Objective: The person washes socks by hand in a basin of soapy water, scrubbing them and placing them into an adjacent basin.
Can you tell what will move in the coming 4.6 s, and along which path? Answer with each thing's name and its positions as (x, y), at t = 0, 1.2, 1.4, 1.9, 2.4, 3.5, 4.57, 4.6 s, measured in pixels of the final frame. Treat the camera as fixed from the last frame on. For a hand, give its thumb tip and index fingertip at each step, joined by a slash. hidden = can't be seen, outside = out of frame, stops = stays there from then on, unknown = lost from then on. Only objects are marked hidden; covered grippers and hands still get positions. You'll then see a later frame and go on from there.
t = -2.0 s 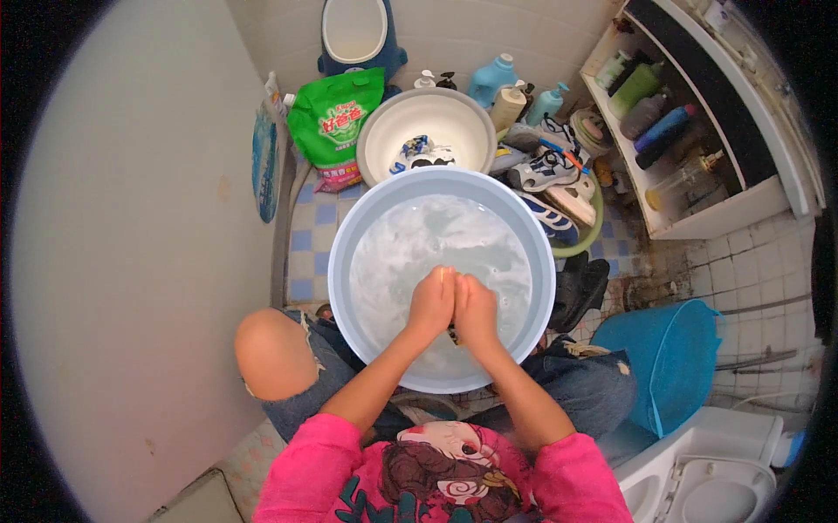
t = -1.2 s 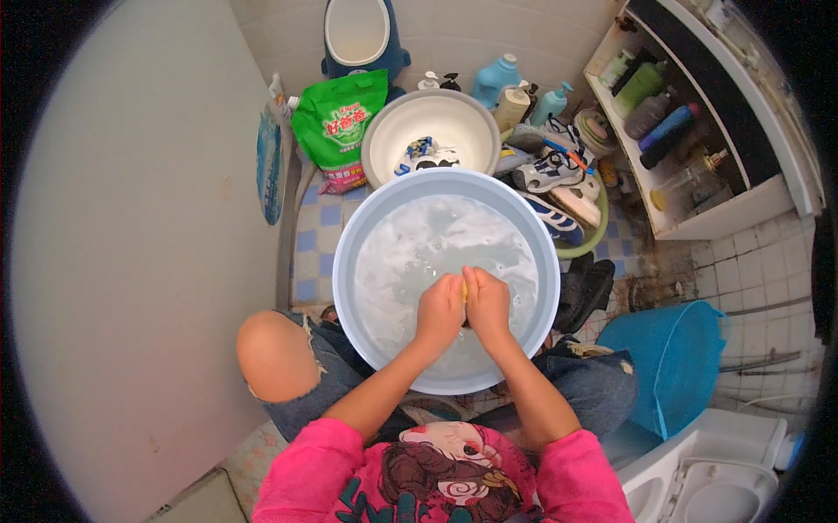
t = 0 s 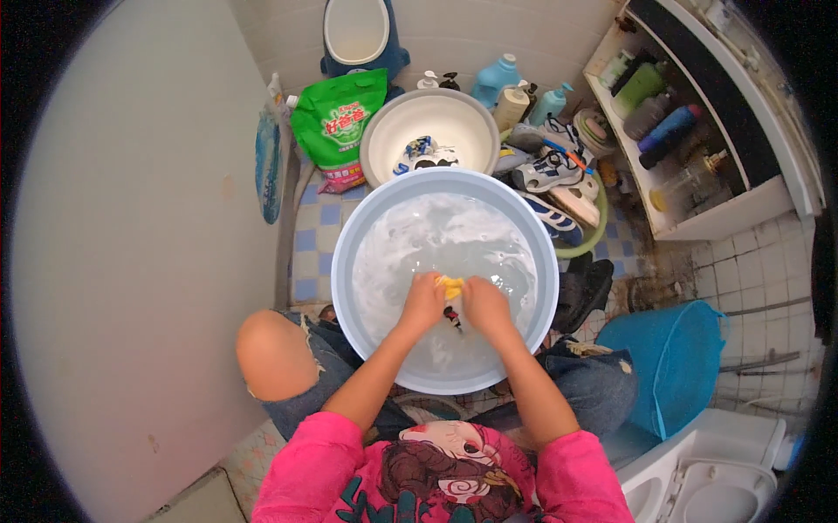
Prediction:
left hand: (441, 281)/(438, 282) (448, 272)/(450, 283) (440, 268)/(443, 282) (449, 270)/(450, 282) (453, 274)/(454, 287) (443, 273)/(444, 287) (437, 265)/(437, 281) (437, 265)/(438, 282)
right hand: (467, 284)/(470, 292) (461, 276)/(461, 278) (460, 273)/(461, 277) (458, 278)/(461, 285) (458, 279)/(463, 287) (448, 279)/(456, 290) (438, 286)/(451, 283) (444, 282)/(457, 283)

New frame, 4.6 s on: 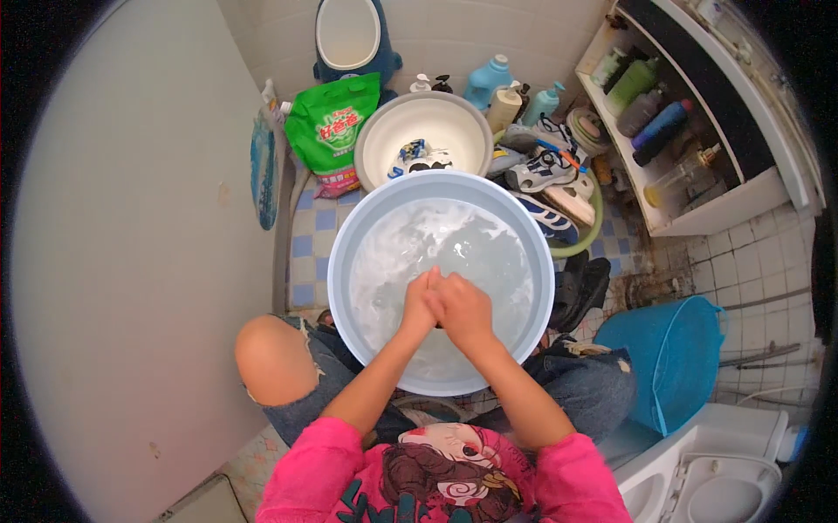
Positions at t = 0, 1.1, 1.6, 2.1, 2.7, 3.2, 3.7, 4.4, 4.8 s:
white and yellow patterned sock: hidden (435, 278) (440, 277) (466, 292) (442, 283) (453, 292) (465, 301) (439, 284) (453, 278)
left hand: (433, 268)/(435, 285) (437, 281)/(441, 275) (434, 272)/(442, 277) (449, 275)/(453, 286) (438, 274)/(441, 288) (443, 276)/(443, 291) (452, 282)/(451, 291) (429, 270)/(440, 283) (432, 267)/(432, 265)
right hand: (440, 284)/(453, 286) (444, 285)/(443, 279) (446, 279)/(449, 286) (475, 266)/(476, 277) (448, 283)/(451, 295) (454, 281)/(456, 298) (459, 278)/(467, 287) (438, 290)/(448, 295) (478, 266)/(476, 263)

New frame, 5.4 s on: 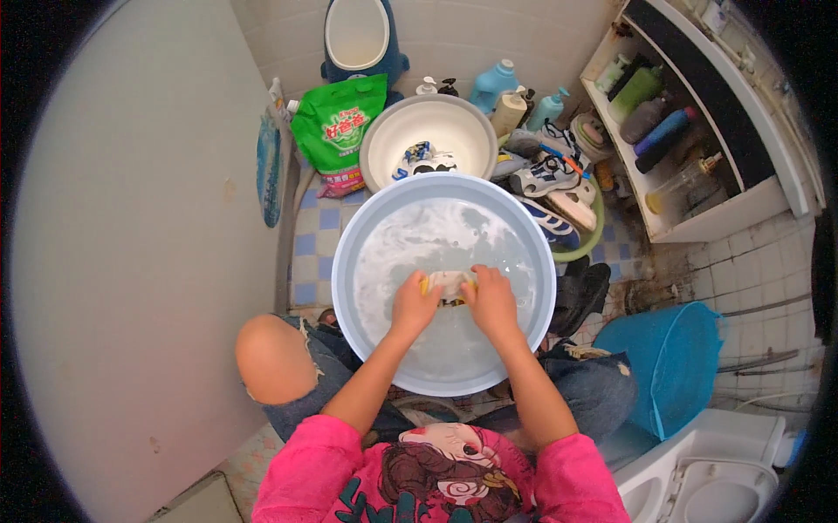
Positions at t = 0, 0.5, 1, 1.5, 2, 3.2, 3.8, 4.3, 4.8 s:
white and yellow patterned sock: (449, 286) (437, 298) (435, 284) (457, 288) (432, 286) (458, 305) (455, 292) (464, 282) (450, 298)
left hand: (440, 283)/(429, 282) (442, 288)/(445, 283) (435, 271)/(442, 286) (444, 274)/(446, 279) (435, 274)/(441, 290) (445, 278)/(449, 296) (449, 291)/(445, 288) (450, 279)/(449, 274) (435, 274)/(448, 281)
right hand: (471, 284)/(478, 274) (447, 289)/(448, 282) (445, 295)/(445, 279) (472, 277)/(474, 271) (440, 293)/(448, 296) (447, 283)/(456, 294) (465, 291)/(463, 273) (487, 268)/(487, 272) (452, 288)/(458, 280)

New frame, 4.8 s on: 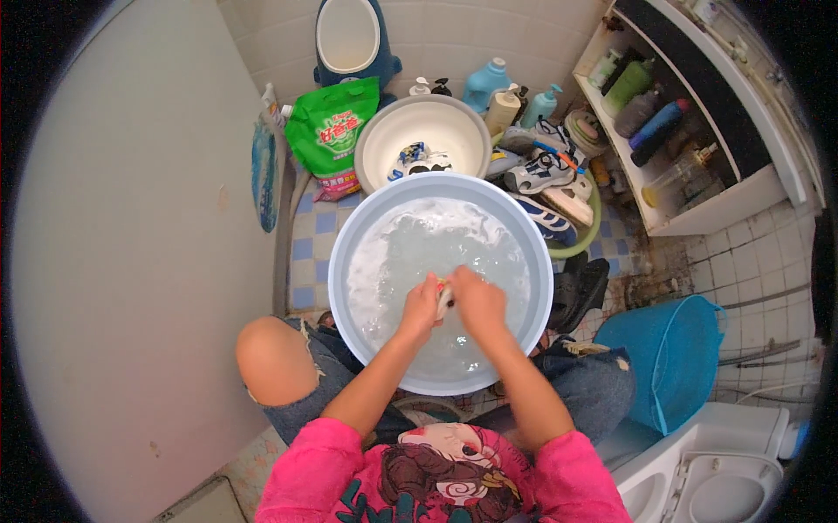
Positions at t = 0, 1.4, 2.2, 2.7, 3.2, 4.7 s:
white and yellow patterned sock: (445, 298) (442, 282) (447, 276) (454, 282) (447, 282) (454, 200)
left hand: (430, 274)/(443, 281) (434, 304)/(437, 266) (435, 265)/(444, 267) (466, 300)/(461, 281) (461, 301)/(458, 293) (435, 186)/(439, 182)
right hand: (447, 288)/(453, 280) (463, 296)/(459, 279) (459, 291)/(457, 265) (467, 293)/(458, 268) (464, 286)/(450, 268) (471, 191)/(462, 183)

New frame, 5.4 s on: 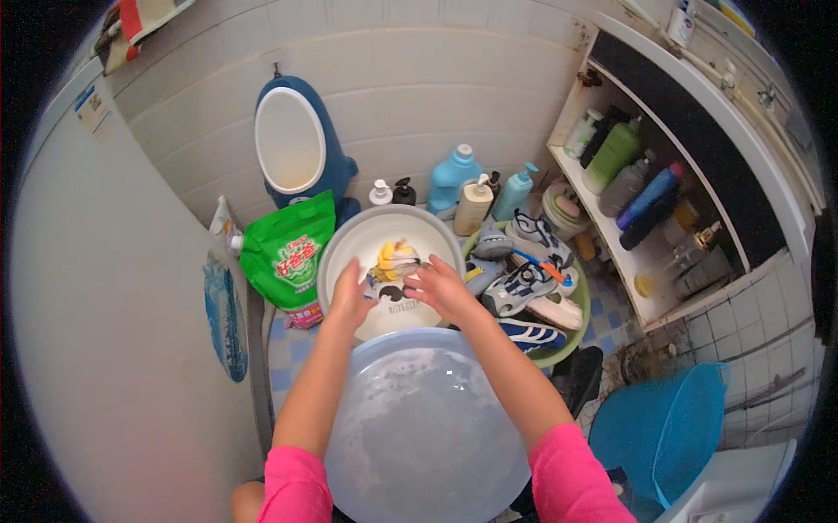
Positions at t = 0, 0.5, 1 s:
white and yellow patterned sock: (397, 260) (385, 272) (385, 272)
left hand: (360, 259)/(367, 262) (396, 248)/(414, 268) (470, 253)/(483, 273)
right hand: (420, 269)/(428, 259) (508, 270)/(510, 257) (555, 270)/(561, 271)

